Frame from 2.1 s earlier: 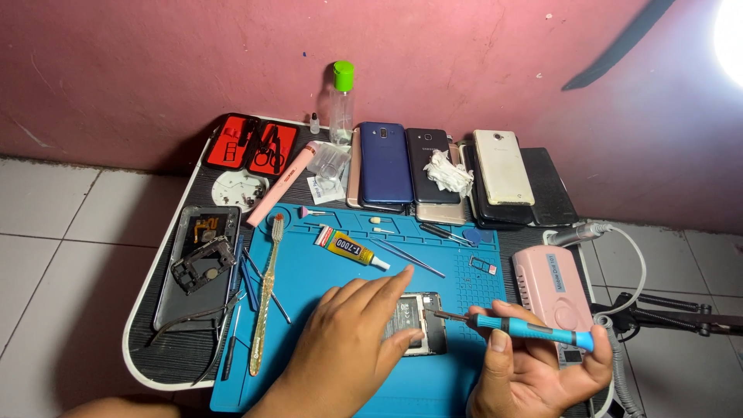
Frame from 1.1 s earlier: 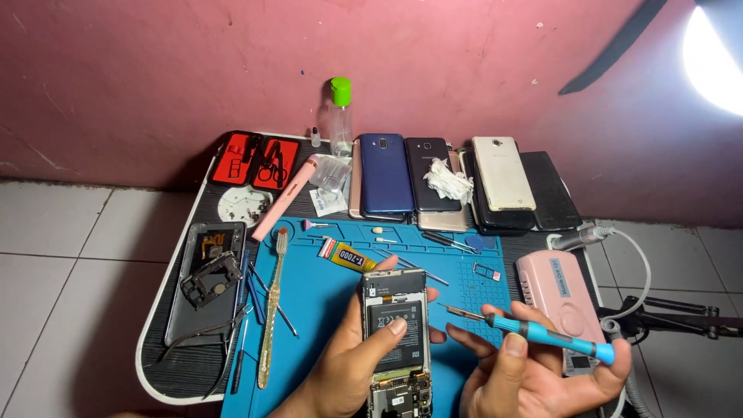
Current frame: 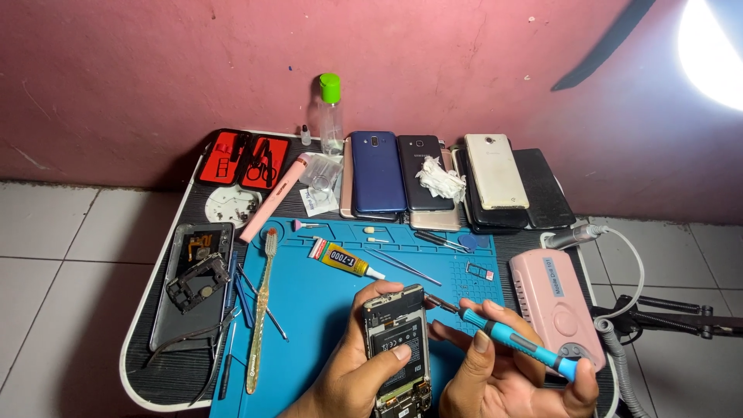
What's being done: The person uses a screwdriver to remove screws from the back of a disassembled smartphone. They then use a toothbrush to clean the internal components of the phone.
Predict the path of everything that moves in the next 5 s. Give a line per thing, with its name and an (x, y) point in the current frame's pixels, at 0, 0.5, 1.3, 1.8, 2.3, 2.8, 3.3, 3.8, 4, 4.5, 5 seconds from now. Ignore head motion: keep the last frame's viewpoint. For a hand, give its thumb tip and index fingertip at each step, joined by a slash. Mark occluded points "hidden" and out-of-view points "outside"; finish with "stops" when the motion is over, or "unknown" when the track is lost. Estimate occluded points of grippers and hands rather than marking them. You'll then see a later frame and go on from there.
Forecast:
opened smartphone with exposed battery: (398, 360) (394, 365) (388, 374) (390, 371) (386, 367) (389, 371) (387, 363) (378, 355) (371, 355) (389, 354) (380, 355)
blue precision screwdriver: (506, 336) (497, 315) (472, 313) (477, 310) (478, 311) (480, 310) (579, 314) (536, 291) (529, 289) (514, 288) (486, 306)
left hand: (403, 350)/(401, 289) (404, 350)/(410, 285) (400, 348)/(407, 285) (402, 348)/(409, 287) (396, 343)/(402, 281) (398, 344)/(405, 286) (417, 340)/(423, 279) (400, 324)/(383, 277) (396, 322)/(383, 282) (396, 311)/(377, 246) (379, 300)/(379, 283)
right hand: (486, 331)/(567, 347) (498, 328)/(570, 305) (486, 324)/(538, 336) (492, 309)/(534, 341) (470, 326)/(495, 299) (462, 331)/(488, 306) (549, 318)/(567, 302) (533, 298)/(573, 263) (526, 296)/(572, 261) (524, 299)/(575, 269) (493, 312)/(547, 279)

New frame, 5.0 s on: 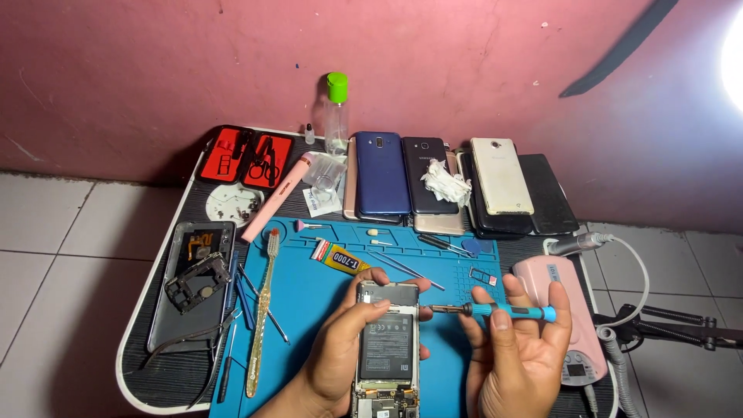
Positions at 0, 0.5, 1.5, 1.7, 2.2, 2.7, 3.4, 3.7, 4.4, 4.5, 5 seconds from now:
opened smartphone with exposed battery: (387, 358) (388, 359) (389, 359) (389, 359) (389, 360) (394, 359) (397, 359) (397, 358) (398, 365) stops
blue precision screwdriver: (492, 310) (484, 306) (485, 306) (485, 307) (486, 306) (503, 319) (497, 324) (494, 323) (491, 329) (486, 323) (473, 316)
left hand: (386, 302)/(385, 284) (379, 299)/(384, 287) (383, 304)/(384, 284) (382, 303)/(383, 284) (382, 304)/(384, 284) (375, 298)/(386, 289) (364, 291)/(393, 292) (366, 292)/(395, 293) (370, 295)/(411, 272) (373, 296)/(410, 267) (379, 291)/(410, 272)
right hand: (500, 316)/(554, 285) (489, 310)/(544, 279) (486, 311)/(544, 278) (487, 310)/(544, 277) (487, 310)/(545, 277) (497, 321)/(578, 300) (485, 322)/(571, 311) (485, 325)/(567, 311) (499, 341)/(519, 332) (494, 330)/(521, 339) (477, 322)/(517, 316)

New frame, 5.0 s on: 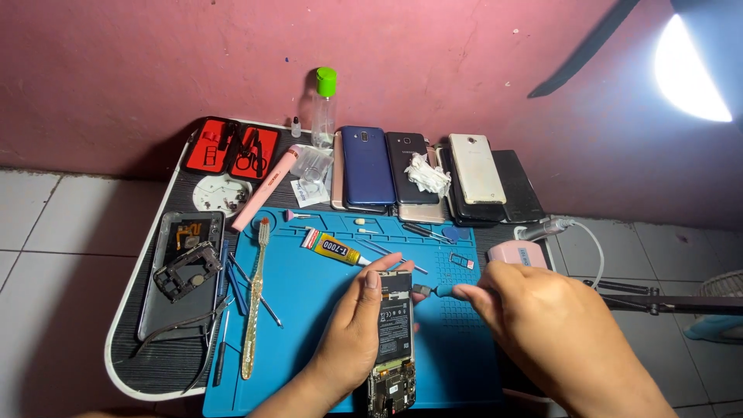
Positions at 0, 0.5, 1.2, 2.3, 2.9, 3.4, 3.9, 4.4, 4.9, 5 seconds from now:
opened smartphone with exposed battery: (392, 343) (397, 339) (400, 337) (398, 341) (369, 310) (392, 353) (385, 338) (391, 343) (388, 317) (386, 318)
blue precision screwdriver: (459, 293) (460, 290) (469, 288) (507, 290) (446, 320) (462, 318) (452, 308) (449, 308) (428, 332) (420, 334)
left hand: (374, 273)/(400, 256) (377, 272)/(401, 262) (377, 270)/(403, 261) (359, 269)/(386, 267) (368, 348)/(337, 343) (358, 326)/(346, 296) (378, 313)/(396, 291) (381, 311)/(398, 294) (375, 302)/(377, 278) (375, 304)/(375, 279)
right hand: (463, 297)/(497, 290) (465, 293)/(498, 306) (466, 303)/(474, 287) (505, 304)/(501, 284) (405, 318)/(427, 328) (422, 322)/(451, 328) (414, 314)/(443, 320) (411, 312)/(439, 321) (362, 364)/(417, 310) (366, 364)/(412, 304)

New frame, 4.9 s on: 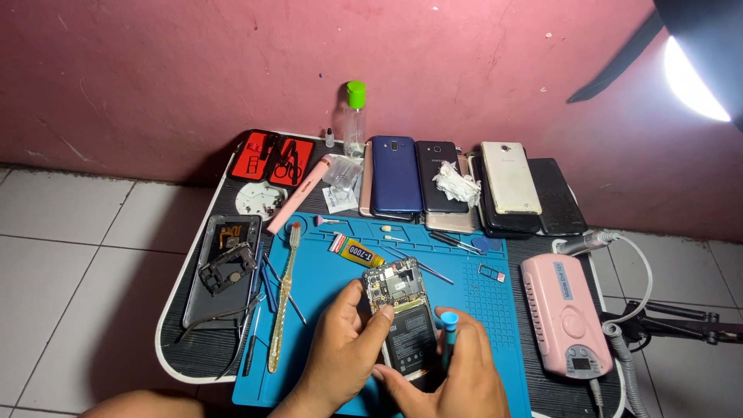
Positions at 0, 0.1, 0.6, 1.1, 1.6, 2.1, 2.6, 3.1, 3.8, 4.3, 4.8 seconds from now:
opened smartphone with exposed battery: (405, 324) (404, 325) (398, 334) (411, 355) (411, 355) (411, 355) (404, 350) (397, 363) stops
blue precision screwdriver: (448, 344) (440, 345) (438, 338) (499, 335) (505, 349) (511, 349) (451, 360) (486, 308) (453, 329) (448, 328) (447, 331)
black plastic motherboard cover: (228, 269) (228, 269) (228, 269) (228, 269) (219, 280) (218, 272) (363, 309) (370, 311) (383, 317) stops
left hand: (391, 307)/(396, 284) (392, 310)/(394, 286) outside/(416, 417) outside (223, 316)/(210, 274) (212, 307)/(204, 267) (360, 335)/(349, 284) (362, 336)/(344, 285) (381, 347)/(352, 285) (374, 345)/(363, 298) (370, 341)/(367, 306)
right hand: (379, 370)/(438, 320) (384, 371)/(433, 313) (408, 380)/(431, 324) (490, 337)/(501, 375) (513, 356)/(498, 377) (517, 359)/(500, 378) (412, 398)/(449, 354) (459, 300)/(482, 337) (422, 327)/(418, 313) (421, 325)/(418, 322) (436, 333)/(411, 316)

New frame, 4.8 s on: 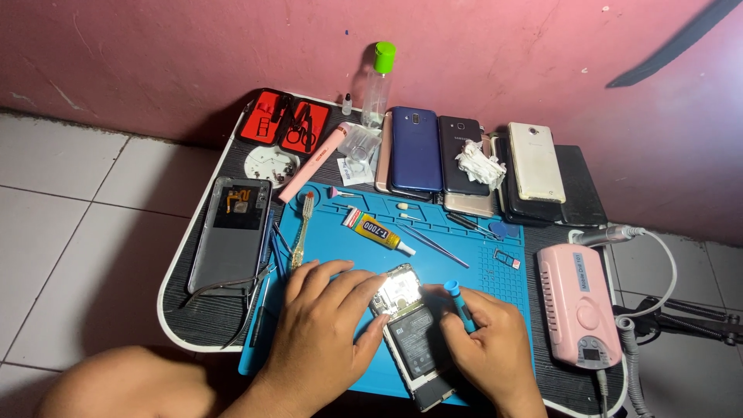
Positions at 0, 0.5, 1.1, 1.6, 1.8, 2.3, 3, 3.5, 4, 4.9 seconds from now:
opened smartphone with exposed battery: (414, 338) (414, 338) (414, 338) (414, 338) (414, 338) (410, 334) (423, 321) (394, 332) (421, 315) (432, 314)
blue precision screwdriver: (461, 309) (454, 311) (454, 310) (448, 312) (441, 313) (453, 330) (468, 345) (439, 294) hidden hidden
black plastic motherboard cover: (395, 293) (394, 291) (395, 292) (393, 292) (392, 293) (396, 295) (409, 276) (396, 282) (428, 296) (434, 301)
left hand: (386, 314)/(384, 278) (387, 313)/(386, 278) (386, 316)/(384, 282) (390, 314)/(382, 278) (390, 311)/(381, 276) (388, 306)/(375, 273) (401, 295)/(414, 282) (383, 303)/(407, 285) (403, 313)/(417, 272) (434, 296)/(444, 285)
right hand: (450, 311)/(424, 292) (447, 318)/(421, 288) (448, 317)/(424, 283) (445, 319)/(419, 282) (437, 317)/(418, 284) (405, 346)/(450, 308) (399, 359)/(458, 315) (438, 312)/(448, 295) (463, 295)/(438, 279) (438, 314)/(431, 277)

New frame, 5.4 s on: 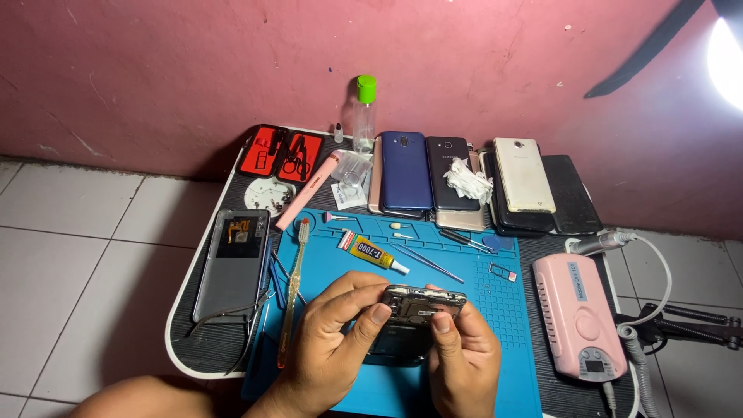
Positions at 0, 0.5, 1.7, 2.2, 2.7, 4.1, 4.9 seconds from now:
opened smartphone with exposed battery: (412, 322) (435, 335) (403, 332) (388, 347) (388, 348) (424, 327) (426, 332)
blue precision screwdriver: hidden (415, 304) hidden (432, 330) (566, 314) (638, 368) (610, 361)
black plastic motherboard cover: (421, 305) (444, 330) (403, 292) (365, 305) (366, 306) (391, 301) (389, 305)
left hand: (382, 308)/(398, 292) (400, 329)/(417, 318) (387, 304)/(391, 293) (361, 321)/(367, 276) (387, 397)/(363, 282) (457, 373)/(411, 289) (403, 364)/(390, 319)
right hand: (440, 314)/(429, 291) (421, 329)/(441, 325) (449, 316)/(457, 262) (441, 352)/(449, 326) (557, 316)/(566, 307) (601, 347)/(722, 402) (580, 340)/(705, 394)

